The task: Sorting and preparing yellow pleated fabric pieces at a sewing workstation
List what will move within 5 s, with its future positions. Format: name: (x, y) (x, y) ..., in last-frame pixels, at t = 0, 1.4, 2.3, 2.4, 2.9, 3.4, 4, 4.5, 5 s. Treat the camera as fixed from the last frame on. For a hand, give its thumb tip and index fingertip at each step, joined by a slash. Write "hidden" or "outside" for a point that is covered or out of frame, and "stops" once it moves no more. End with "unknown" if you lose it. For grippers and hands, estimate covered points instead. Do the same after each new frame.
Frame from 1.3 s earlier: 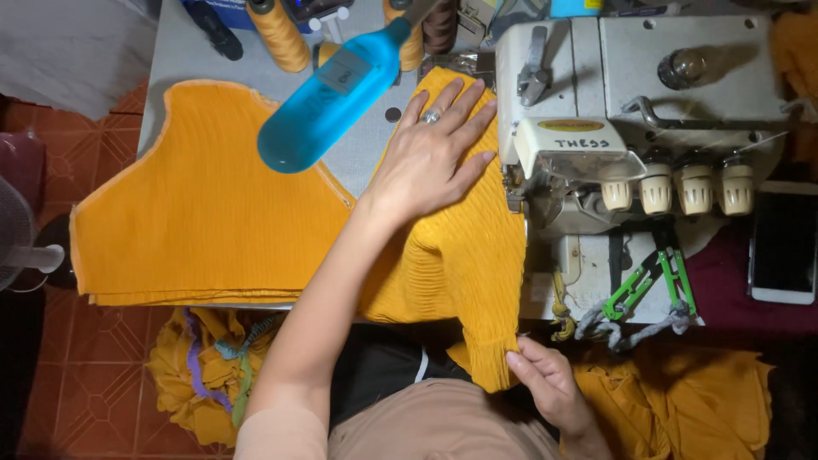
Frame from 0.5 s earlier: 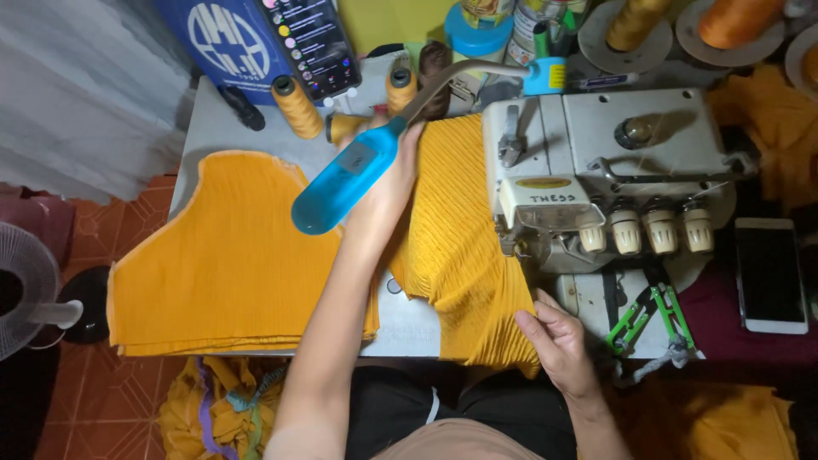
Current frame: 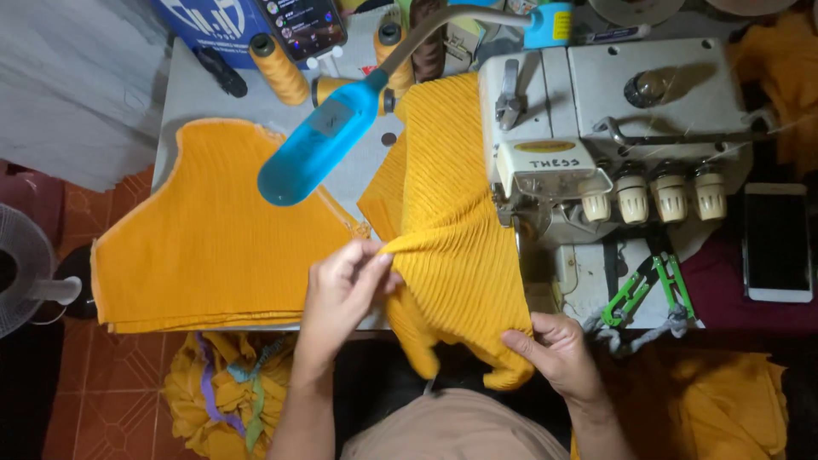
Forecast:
yellow pleated fabric piece: (454, 236) (430, 178) (403, 213) (410, 213) (426, 209) (395, 210) (443, 255) (446, 261) (453, 267)
left hand: (390, 259)/(394, 263) (462, 183)/(482, 144) (462, 246)/(464, 203) (479, 272)/(486, 230) (475, 238)/(480, 214) (268, 155)/(241, 143) (424, 212)/(460, 194) (495, 265)/(489, 260) (520, 242)/(502, 227)
right hand: (505, 337)/(494, 322) (482, 266)/(479, 242) (476, 285)/(479, 288) (487, 306)/(493, 305) (502, 282)/(515, 271) (500, 279)/(506, 281) (497, 285)/(501, 269) (492, 286)/(500, 270) (519, 282)/(504, 271)

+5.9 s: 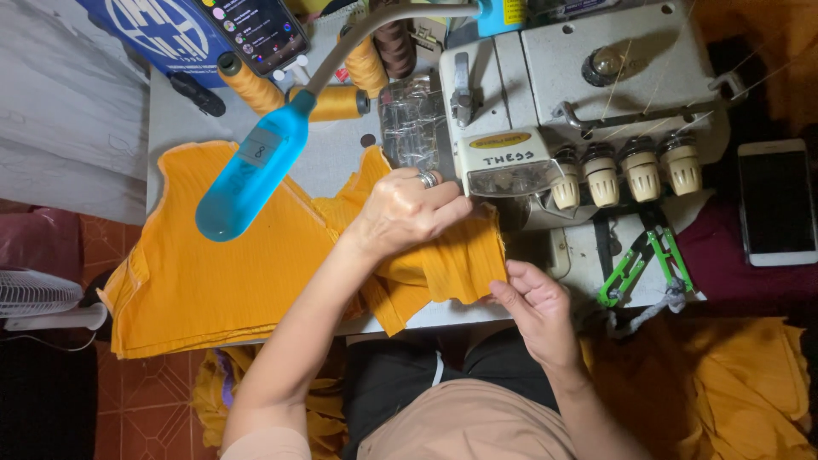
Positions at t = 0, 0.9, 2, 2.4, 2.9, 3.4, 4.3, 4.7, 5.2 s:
yellow pleated fabric piece: (435, 262) (406, 233) (372, 188) (379, 193) (368, 226) (367, 226) (246, 285) (239, 283) (350, 376)
green thread snips: (666, 253) (666, 253) (666, 253) (656, 258) (518, 276) (452, 239) (659, 254) (661, 260) (661, 260)
left hand: (470, 199)/(455, 207) (480, 267)/(476, 225) (445, 189)/(438, 145) (411, 126)/(376, 136) (341, 186)/(339, 202) (342, 194)/(343, 202) (123, 311)/(98, 293) (338, 309)/(340, 308) (347, 314)/(343, 336)
right hand: (492, 284)/(485, 266) (491, 306)/(486, 315) (587, 252)/(584, 266) (647, 278)/(668, 253) (532, 300)/(538, 252) (453, 243)/(460, 227) (642, 258)/(681, 240) (431, 331)/(423, 317) (419, 429)/(409, 422)

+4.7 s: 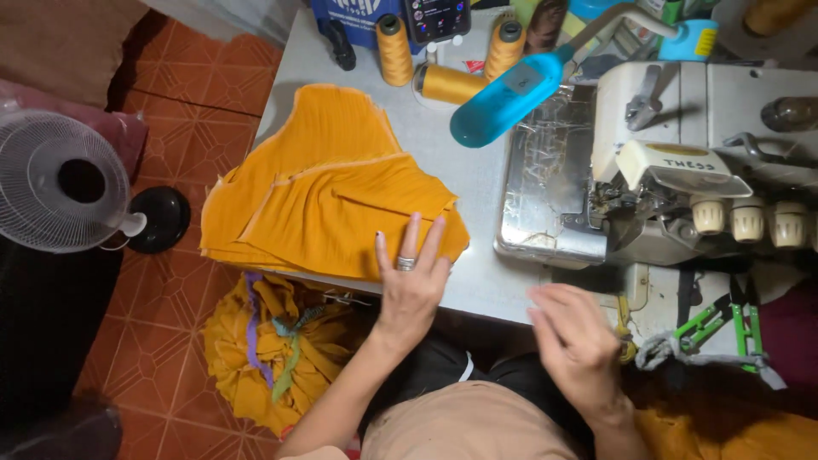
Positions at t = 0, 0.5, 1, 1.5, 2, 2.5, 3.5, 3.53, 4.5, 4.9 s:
yellow pleated fabric piece: (358, 215) (469, 319) (549, 282) (560, 280) (555, 253) (538, 238) (536, 236) (535, 236) (540, 177) (533, 168)
left hand: (442, 265)/(444, 265) (517, 253)/(502, 273) (601, 227)/(570, 220) (590, 248)/(594, 208) (590, 190)/(590, 151) (588, 107)/(583, 91) (471, 197)/(470, 192) (473, 191)/(472, 178) (586, 238)/(591, 206) (579, 205)/(589, 163)
right hand: (537, 307)/(535, 292) (509, 390)/(497, 383) (563, 342)/(549, 333) (587, 353)/(566, 354) (583, 345)/(564, 348) (583, 313)/(591, 340) (564, 347)/(566, 323) (562, 349)/(567, 325) (577, 284)/(588, 257) (585, 258)/(584, 236)

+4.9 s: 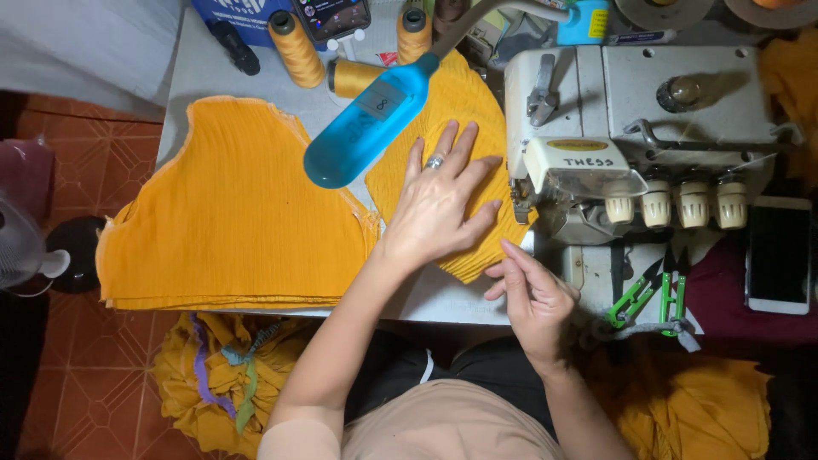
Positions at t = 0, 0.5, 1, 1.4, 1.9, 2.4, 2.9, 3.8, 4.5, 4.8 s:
yellow pleated fabric piece: (447, 172) (445, 173) (442, 203) (441, 192) (422, 207) (427, 231) (458, 234) (475, 249) (464, 244) (438, 233)
left hand: (496, 207)/(500, 163) (468, 148)/(462, 110) (504, 262)/(513, 223) (514, 262)/(541, 237) (336, 118)/(306, 91) (412, 198)/(434, 191) (524, 260)/(509, 249) (527, 217)/(508, 223) (501, 215)/(493, 200) (509, 266)/(521, 225)
right hand: (508, 263)/(503, 241) (467, 264)/(476, 233) (515, 306)/(519, 303) (525, 288)/(522, 274) (507, 285)/(507, 267) (506, 287)/(508, 269) (506, 288)/(512, 272) (548, 285)/(518, 260) (503, 293)/(506, 306) (520, 302)/(508, 325)

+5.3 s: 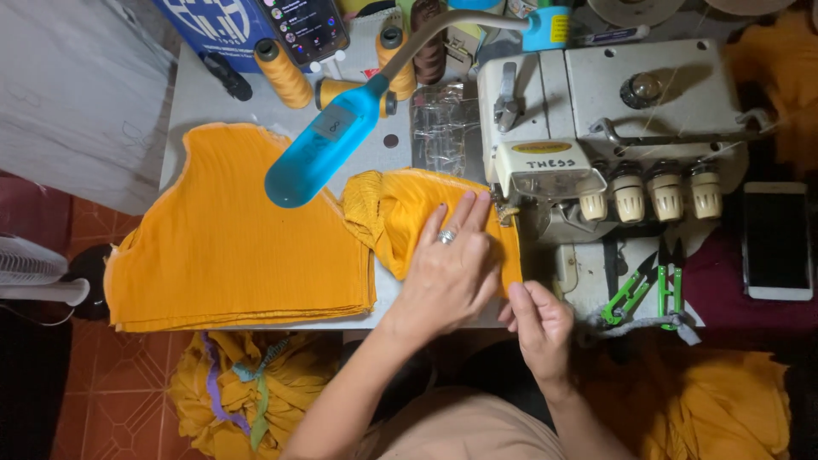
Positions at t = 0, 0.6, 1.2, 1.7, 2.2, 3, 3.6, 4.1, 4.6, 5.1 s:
yellow pleated fabric piece: (422, 224) (413, 180) (421, 208) (410, 205) (422, 231) (435, 347) (444, 347) (388, 363) (220, 181) (264, 229)
green thread snips: (670, 281) (670, 281) (671, 297) (474, 214) (667, 277) stops
left hand: (498, 266)/(483, 246) (479, 201)/(459, 166) (404, 213)/(395, 176) (417, 231)/(412, 218) (426, 294)/(428, 283) (382, 433)/(395, 413) (298, 401)/(342, 377) (172, 428)/(197, 394) outside (126, 334)/(125, 296)
right hand: (514, 285)/(506, 315) (613, 268)/(604, 290) (658, 313)/(685, 288) (496, 254)/(481, 222) (666, 303)/(687, 278) (531, 299)/(516, 281) (510, 311)/(500, 294) (466, 351)/(458, 332) (330, 251)/(287, 254) (384, 307)/(345, 303)

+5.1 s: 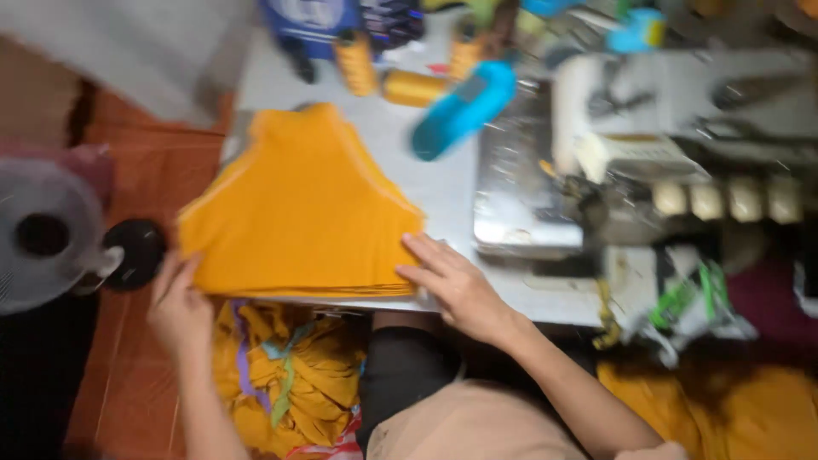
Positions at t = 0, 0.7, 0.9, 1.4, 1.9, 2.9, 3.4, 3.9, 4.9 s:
yellow pleated fabric piece: (304, 211) (284, 220) stops
yellow pleated fabric piece: hidden (696, 427) (698, 435) (726, 409) (534, 351) (513, 267) (516, 260) (515, 226) (509, 199)
left hand: (186, 294)/(189, 257) (610, 391)/(611, 387) (617, 396)/(620, 393) (629, 431)/(620, 419) (420, 375)/(434, 366) (556, 227)/(559, 196) (557, 225)/(549, 174) (556, 157)/(550, 113) (514, 271)/(492, 286)
right hand: (438, 277)/(403, 270) (656, 451)/(653, 408) outside/(652, 420) (639, 373)/(654, 382) (595, 359)/(578, 357) (557, 378)/(552, 389) (555, 372)/(566, 390) (558, 307)/(583, 332) (558, 303)/(545, 294)

